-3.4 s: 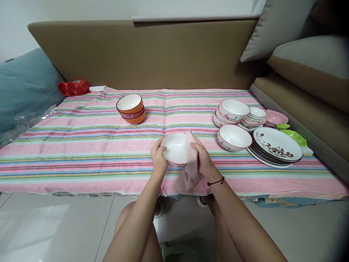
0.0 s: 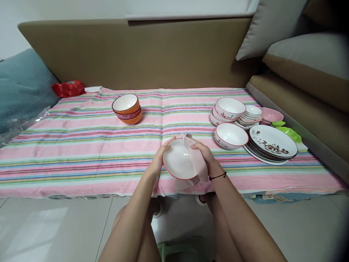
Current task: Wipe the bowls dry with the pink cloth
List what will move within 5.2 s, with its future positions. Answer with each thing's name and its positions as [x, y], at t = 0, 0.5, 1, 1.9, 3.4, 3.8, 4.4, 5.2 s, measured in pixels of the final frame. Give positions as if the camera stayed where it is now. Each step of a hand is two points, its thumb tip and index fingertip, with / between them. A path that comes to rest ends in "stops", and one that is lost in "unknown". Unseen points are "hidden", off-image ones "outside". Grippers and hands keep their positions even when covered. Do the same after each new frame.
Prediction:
white bowl with red rim: [181, 158] [178, 144] [178, 149] [185, 140] [175, 142] [182, 153] [175, 144] [183, 154]
pink cloth: [198, 163] [189, 168] [190, 168] [191, 168] [187, 162] [197, 167] [197, 169] [196, 172]
left hand: [170, 145]/[176, 139] [164, 138]/[156, 132] [166, 138]/[171, 136] [162, 135]/[169, 133] [162, 140]/[168, 133] [169, 146]/[177, 142] [164, 143]/[172, 136] [168, 144]/[175, 143]
right hand: [192, 145]/[185, 139] [190, 145]/[187, 131] [191, 147]/[183, 135] [195, 139]/[187, 136] [197, 136]/[193, 129] [197, 134]/[185, 135] unknown

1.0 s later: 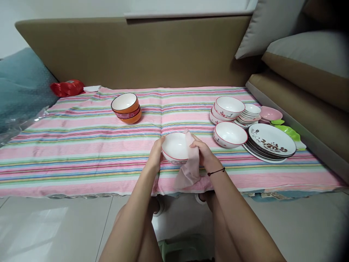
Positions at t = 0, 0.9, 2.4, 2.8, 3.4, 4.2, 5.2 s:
white bowl with red rim: [177, 148] [184, 139] [174, 141] [181, 152] [174, 143] [182, 153] [188, 145]
pink cloth: [189, 167] [191, 167] [186, 161] [196, 166] [196, 168] [195, 171] hidden
left hand: [166, 137]/[170, 135] [161, 134]/[168, 132] [161, 139]/[167, 132] [168, 145]/[176, 141] [163, 142]/[171, 135] [167, 143]/[175, 142] [186, 150]/[180, 136]
right hand: [190, 146]/[183, 134] [194, 138]/[186, 135] [196, 135]/[192, 128] [196, 133]/[184, 134] unknown

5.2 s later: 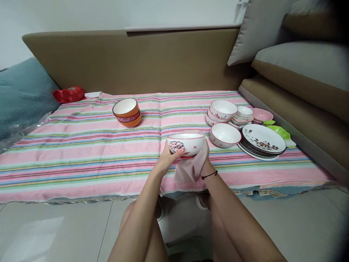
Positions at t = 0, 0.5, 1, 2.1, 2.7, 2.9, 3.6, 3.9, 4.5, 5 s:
white bowl with red rim: [186, 145] [188, 139] [183, 140] [187, 146] [183, 140] [189, 136] [175, 140] [174, 142] stops
pink cloth: hidden hidden [190, 162] [194, 161] [189, 157] [193, 160] [187, 151] [185, 155] [183, 149] [185, 151]
left hand: [184, 149]/[179, 137] [176, 142]/[169, 133] [185, 148]/[175, 135] [183, 149]/[180, 141] [170, 138]/[173, 132] [174, 139]/[171, 133] [184, 149]/[165, 130] [178, 155]/[168, 132] [167, 145]/[165, 135] [172, 155]/[168, 136]

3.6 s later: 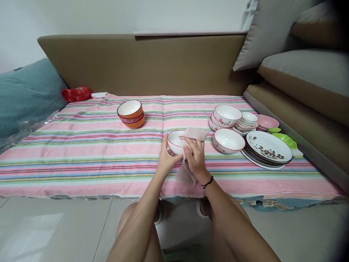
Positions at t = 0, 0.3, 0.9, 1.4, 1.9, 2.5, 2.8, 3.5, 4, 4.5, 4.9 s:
white bowl with red rim: [178, 143] [176, 146] [176, 148] [176, 148] [175, 150] [177, 146] [178, 147] [173, 148] [175, 146] stops
pink cloth: [189, 156] [187, 159] [185, 153] [187, 155] [185, 159] [182, 161] [183, 160] [182, 160] [183, 163] stops
left hand: [186, 154]/[168, 133] [180, 158]/[171, 135] [169, 148]/[167, 137] [174, 159]/[170, 139] [178, 163]/[173, 140] [167, 154]/[171, 138] [167, 155]/[173, 139] [174, 147]/[172, 142] [175, 151]/[176, 147] [177, 151]/[179, 147] [181, 151]/[179, 148]
right hand: [186, 146]/[181, 138] [179, 152]/[184, 164] [170, 169]/[169, 161] [177, 163]/[177, 170] [183, 153]/[182, 167] [188, 149]/[184, 146] [192, 142]/[189, 143] [185, 144]/[184, 136] [185, 143]/[181, 138] [187, 141]/[185, 141] [185, 139]/[185, 141]

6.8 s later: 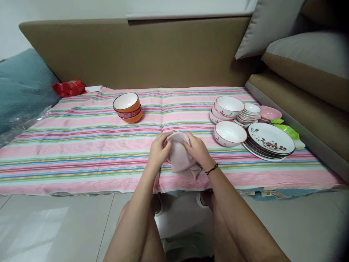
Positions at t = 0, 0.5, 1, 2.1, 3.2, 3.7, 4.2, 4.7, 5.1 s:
white bowl with red rim: [177, 146] [176, 143] [176, 144] [179, 157] [181, 160] [184, 159] [186, 156] [186, 154] [187, 153]
pink cloth: [182, 155] [183, 152] [186, 149] [189, 155] [189, 163] [188, 166] [191, 160] stops
left hand: [169, 142]/[175, 134] [169, 144]/[167, 129] [171, 143]/[169, 137] [179, 165]/[170, 147] [170, 179]/[165, 162] [167, 171]/[169, 160] [181, 151]/[175, 144] [174, 159]/[173, 146] [173, 165]/[175, 158]
right hand: [183, 142]/[181, 134] [180, 150]/[173, 145] [173, 161]/[168, 163] [177, 172]/[171, 162] [185, 180]/[179, 178] [188, 179]/[180, 175] [186, 175]/[181, 175] [185, 172]/[182, 170] [186, 172]/[184, 168]

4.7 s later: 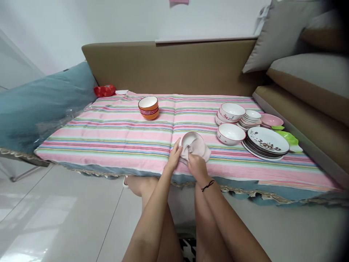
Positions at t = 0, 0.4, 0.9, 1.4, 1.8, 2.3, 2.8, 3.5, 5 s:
left hand: [182, 145]/[182, 137] [181, 150]/[183, 147] [185, 146]/[185, 146] [185, 148]/[182, 150] [181, 146]/[182, 150] [186, 152]/[185, 146] [185, 151]/[183, 146] [184, 150]/[182, 146] unknown
right hand: [190, 159]/[187, 158] [190, 158]/[189, 156] [187, 159]/[190, 150] [188, 160]/[189, 154] [191, 160]/[191, 153] [195, 160]/[187, 153] [193, 159]/[189, 154] [190, 162]/[184, 156] [191, 160]/[187, 155]

